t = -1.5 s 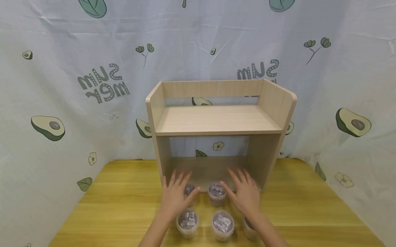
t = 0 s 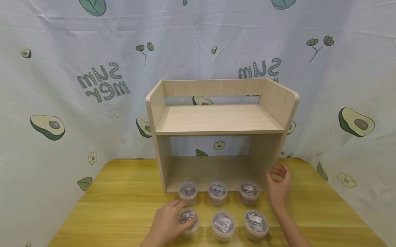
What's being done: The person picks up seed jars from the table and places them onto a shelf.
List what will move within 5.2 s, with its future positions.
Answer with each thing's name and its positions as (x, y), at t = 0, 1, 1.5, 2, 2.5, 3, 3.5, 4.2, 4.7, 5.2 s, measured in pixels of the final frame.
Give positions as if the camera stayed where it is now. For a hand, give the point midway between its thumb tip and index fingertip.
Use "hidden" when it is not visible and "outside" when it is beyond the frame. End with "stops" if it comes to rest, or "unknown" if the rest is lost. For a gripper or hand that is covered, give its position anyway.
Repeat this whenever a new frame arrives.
clear plastic seed jar with yellow label: (189, 224) (189, 224) (189, 224) (190, 222) (190, 223) (190, 222) (190, 219) (193, 213) (191, 208) (191, 202)
left hand: (201, 214) (204, 217) (204, 218) (204, 222) (203, 223) (202, 221) (202, 216) (205, 211) (203, 207) (203, 202)

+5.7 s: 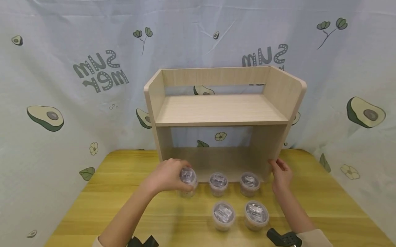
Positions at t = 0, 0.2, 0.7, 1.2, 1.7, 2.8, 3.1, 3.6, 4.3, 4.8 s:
clear plastic seed jar with yellow label: (187, 180) (187, 178) (184, 170) (183, 165) (180, 157) (183, 144) (185, 138) (184, 119) (186, 104) (185, 103)
left hand: (198, 181) (198, 178) (196, 169) (195, 163) (192, 155) (197, 140) (199, 134) (198, 112) (199, 97) (199, 96)

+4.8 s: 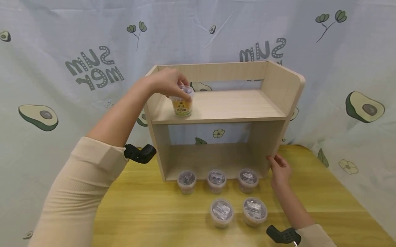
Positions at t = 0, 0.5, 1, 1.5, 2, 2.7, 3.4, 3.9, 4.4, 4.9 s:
left hand: (196, 93) (196, 95) (196, 87) (205, 95) (232, 172) (248, 209) (247, 214) (240, 221) stops

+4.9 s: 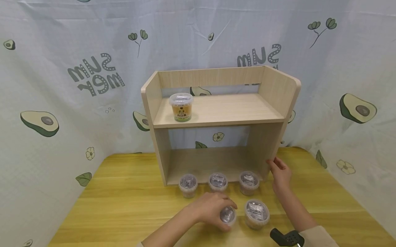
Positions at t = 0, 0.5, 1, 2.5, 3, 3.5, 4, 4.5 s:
clear plastic seed jar with yellow label: (226, 218) (226, 217) (227, 217) (228, 198) (228, 188) (229, 186) (227, 173) (228, 166)
left hand: (241, 221) (240, 221) (241, 221) (242, 201) (243, 192) (243, 189) (242, 177) (243, 169)

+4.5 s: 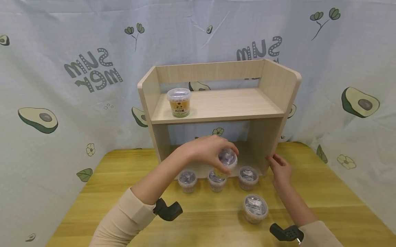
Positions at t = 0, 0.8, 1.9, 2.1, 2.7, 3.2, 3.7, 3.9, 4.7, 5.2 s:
clear plastic seed jar with yellow label: (226, 163) (225, 151) (223, 124) (222, 120) (225, 113) (221, 106) (221, 101) (221, 100) (218, 101) (218, 100)
left hand: (241, 165) (241, 155) (242, 124) (241, 119) (243, 111) (239, 102) (239, 96) (239, 95) stops

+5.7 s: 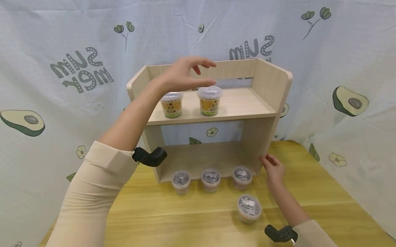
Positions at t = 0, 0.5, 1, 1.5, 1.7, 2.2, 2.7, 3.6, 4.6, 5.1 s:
left hand: (223, 75) (214, 116) (227, 161) (228, 179) (227, 182) (229, 189) (234, 195) (251, 204) (265, 216) (265, 216)

